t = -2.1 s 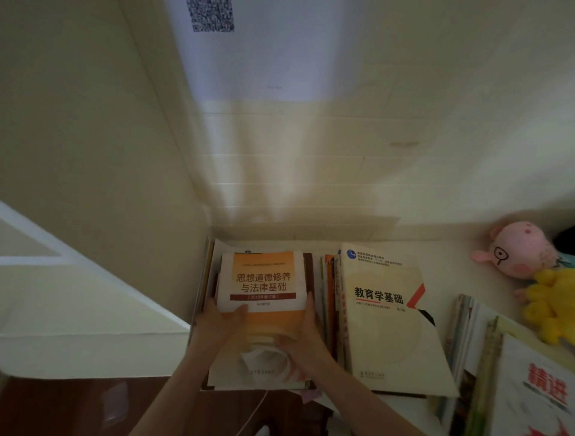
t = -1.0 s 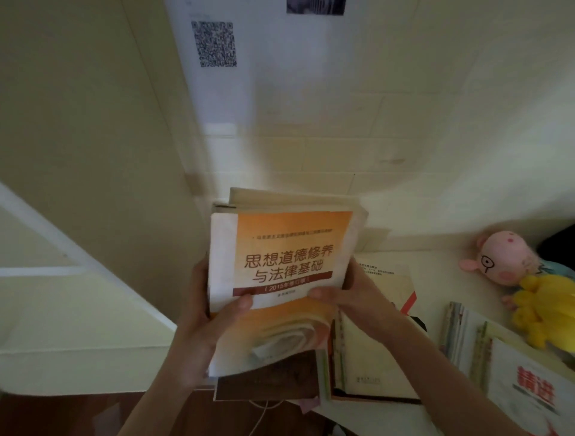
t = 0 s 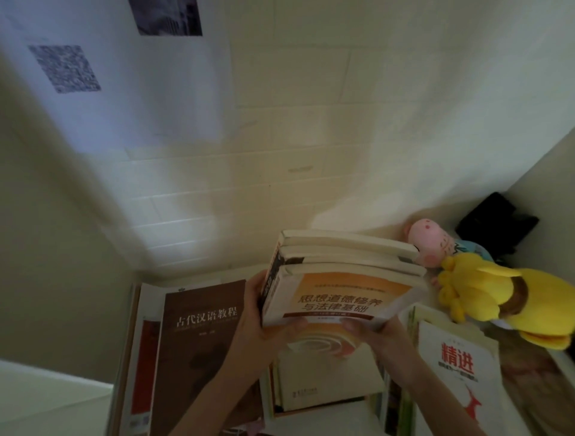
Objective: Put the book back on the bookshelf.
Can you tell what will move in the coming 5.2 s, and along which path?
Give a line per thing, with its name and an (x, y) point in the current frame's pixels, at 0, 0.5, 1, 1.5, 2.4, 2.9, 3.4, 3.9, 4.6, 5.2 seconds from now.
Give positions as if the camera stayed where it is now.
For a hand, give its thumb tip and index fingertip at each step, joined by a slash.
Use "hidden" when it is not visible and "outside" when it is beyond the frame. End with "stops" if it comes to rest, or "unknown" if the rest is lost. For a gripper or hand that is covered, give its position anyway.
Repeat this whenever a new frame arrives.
stack of textbooks with orange and white top cover: (337, 307) (339, 309) (327, 305) (332, 305) (333, 314) (337, 312) (340, 310) (337, 315) (336, 316) (352, 308)
thin pale Analects book with brown corners: hidden hidden hidden hidden (253, 276) (251, 245) (248, 214) (305, 241) hidden hidden
left hand: (308, 325)/(277, 272) (313, 242)/(316, 229) (288, 239)/(289, 197) (283, 243)/(290, 231) (215, 246)/(209, 244) unknown

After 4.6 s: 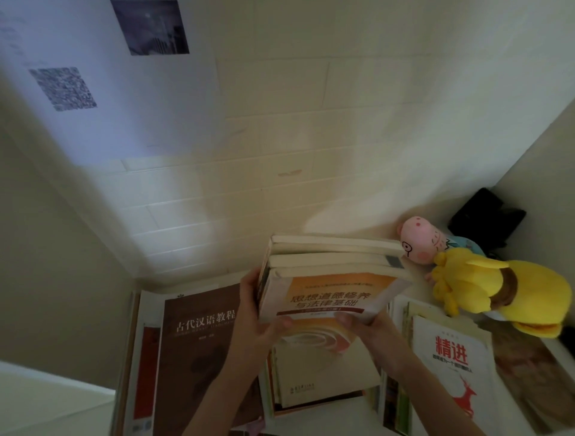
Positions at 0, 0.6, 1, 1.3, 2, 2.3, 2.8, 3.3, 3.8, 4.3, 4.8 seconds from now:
stack of textbooks with orange and white top cover: (325, 310) (343, 302) (350, 318) (336, 320) (338, 315) (341, 317) (341, 319) (332, 325) stops
cream book with red title: hidden hidden hidden hidden (285, 315) (277, 319) (274, 326) (225, 302) (246, 284) (326, 305) (327, 323)
left hand: (299, 307)/(271, 266) (314, 289)/(306, 288) (325, 315)/(309, 298) (311, 317)/(292, 304) (289, 302)/(286, 291) (280, 304)/(280, 294) (278, 314)/(278, 293) (202, 287)/(205, 265) (192, 272)/(206, 250) (279, 297)/(282, 275) (197, 349)/(176, 329)
right hand: (337, 315)/(330, 297) (350, 290)/(345, 282) (358, 310)/(350, 302) (341, 310)/(337, 302) (338, 311)/(338, 304) (340, 310)/(338, 303) (340, 316)/(339, 303) (333, 313)/(335, 303) (313, 285)/(331, 261) (342, 298)/(342, 285) (341, 317)/(346, 306)

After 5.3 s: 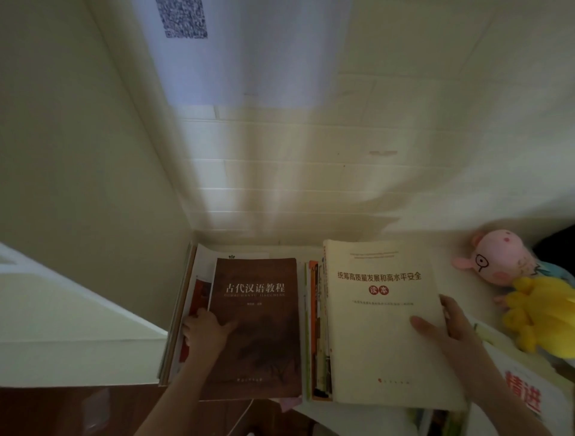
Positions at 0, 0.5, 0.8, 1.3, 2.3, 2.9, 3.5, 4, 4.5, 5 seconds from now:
cream book with red title: (388, 322) (279, 320) (255, 327) (235, 320) (343, 290) (344, 304) (344, 313) (338, 312) (254, 333) (248, 318)
brown Chinese textbook: (253, 325) (211, 335) (205, 295) (181, 281) (280, 379) (292, 393) (294, 400) (285, 398) (235, 402) hidden
magazine bundle with green title and red-grey cover: (194, 301) (194, 301) (194, 301) (194, 301) (194, 301) (216, 319) (226, 320) (194, 321) (149, 266) (92, 270)
left hand: (236, 323)/(200, 315) (212, 294)/(220, 299) (230, 308)/(221, 308) (221, 326)/(201, 302) (220, 325)/(201, 300) (203, 308)/(184, 306) (210, 311)/(187, 301) (215, 311)/(202, 288) (209, 253)/(202, 208) (217, 285)/(213, 234)
right hand: (411, 317)/(418, 300) (306, 312)/(312, 288) (280, 325)/(289, 305) (247, 335)/(296, 287) (373, 324)/(363, 269) (376, 342)/(362, 285) (367, 339)/(361, 294) (365, 338)/(359, 289) (258, 318)/(272, 293) (278, 291)/(263, 300)

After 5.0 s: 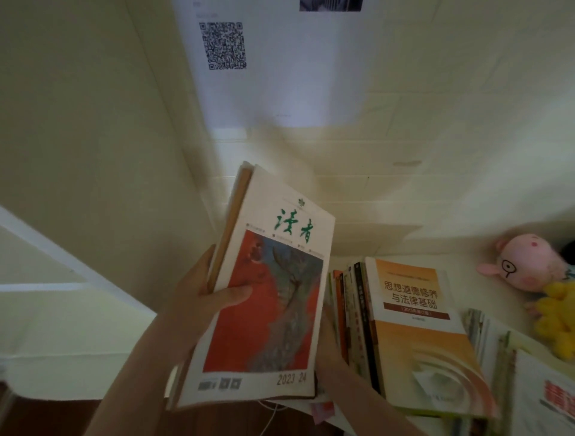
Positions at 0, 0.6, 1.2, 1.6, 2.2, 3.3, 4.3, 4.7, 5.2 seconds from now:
cream book with red title: (279, 332) (271, 320) stops
magazine bundle with green title and red-grey cover: (262, 292) (433, 260) (523, 295) outside (563, 330) outside (551, 430) (549, 427) (552, 421)
book pile with white red-deer cover on top: (546, 403) (546, 403) (546, 403) (546, 403) outside outside stops
left hand: (263, 297)/(254, 249) (379, 278)/(365, 231) (487, 278)/(470, 257) (549, 329)/(547, 295) (532, 319)/(528, 293) outside/(556, 373) (524, 402)/(463, 349) (515, 367)/(459, 350) outside
right hand: (308, 301)/(293, 311) (453, 296)/(479, 264) (508, 340)/(521, 312) outside outside outside outside (562, 424)/(568, 433) (566, 374)/(573, 348)

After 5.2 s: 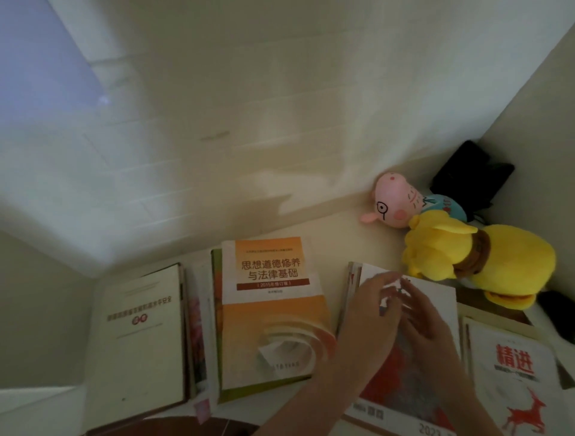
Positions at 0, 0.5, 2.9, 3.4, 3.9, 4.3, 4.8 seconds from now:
magazine with red title and pagoda cover: hidden hidden (200, 332) (198, 328) (195, 323) (202, 317) (153, 291)
coral-red booklet paired with a lilac booklet: hidden hidden hidden hidden hidden (187, 349) (88, 332)
left hand: (397, 295)/(401, 269) (140, 333)/(140, 307) (196, 296)/(194, 296) unknown
right hand: (390, 309)/(400, 281) (157, 341)/(167, 300) (129, 355)/(137, 328) (131, 368)/(135, 328) (177, 375)/(193, 334) (193, 355)/(216, 322) (184, 306)/(209, 290)

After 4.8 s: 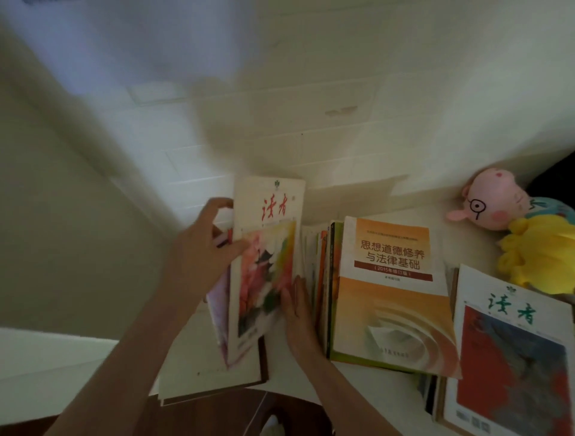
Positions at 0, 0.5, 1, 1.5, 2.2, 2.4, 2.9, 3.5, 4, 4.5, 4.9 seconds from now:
magazine with red title and pagoda cover: (263, 268) (226, 299) (237, 307) (290, 277) (563, 371) (524, 378) (522, 376) (511, 354) stops
coral-red booklet paired with a lilac booklet: (220, 301) (187, 397) (249, 312) (249, 312) (249, 312) (249, 312) (249, 312) (249, 312) (240, 320) (256, 320) (264, 281)
pink booklet: hidden hidden hidden hidden hidden hidden hidden hidden hidden (210, 381) (208, 344)
left hand: (254, 239)/(244, 212) (197, 260)/(197, 248) (207, 269)/(205, 262) (256, 244)/(225, 184) (537, 325)/(544, 251) (500, 346)/(501, 308) (507, 357)/(504, 326) (281, 283)/(286, 261) (198, 329)/(201, 331) (205, 324)/(205, 331) (180, 325)/(185, 325)
right hand: (278, 286)/(295, 272) (266, 307)/(263, 320) (269, 318)/(274, 302) (336, 305)/(350, 255) outside (573, 411)/outside (552, 425)/(564, 392) (333, 294)/(344, 250) (263, 320)/(271, 300) (274, 333)/(288, 308) (278, 281)/(288, 262)

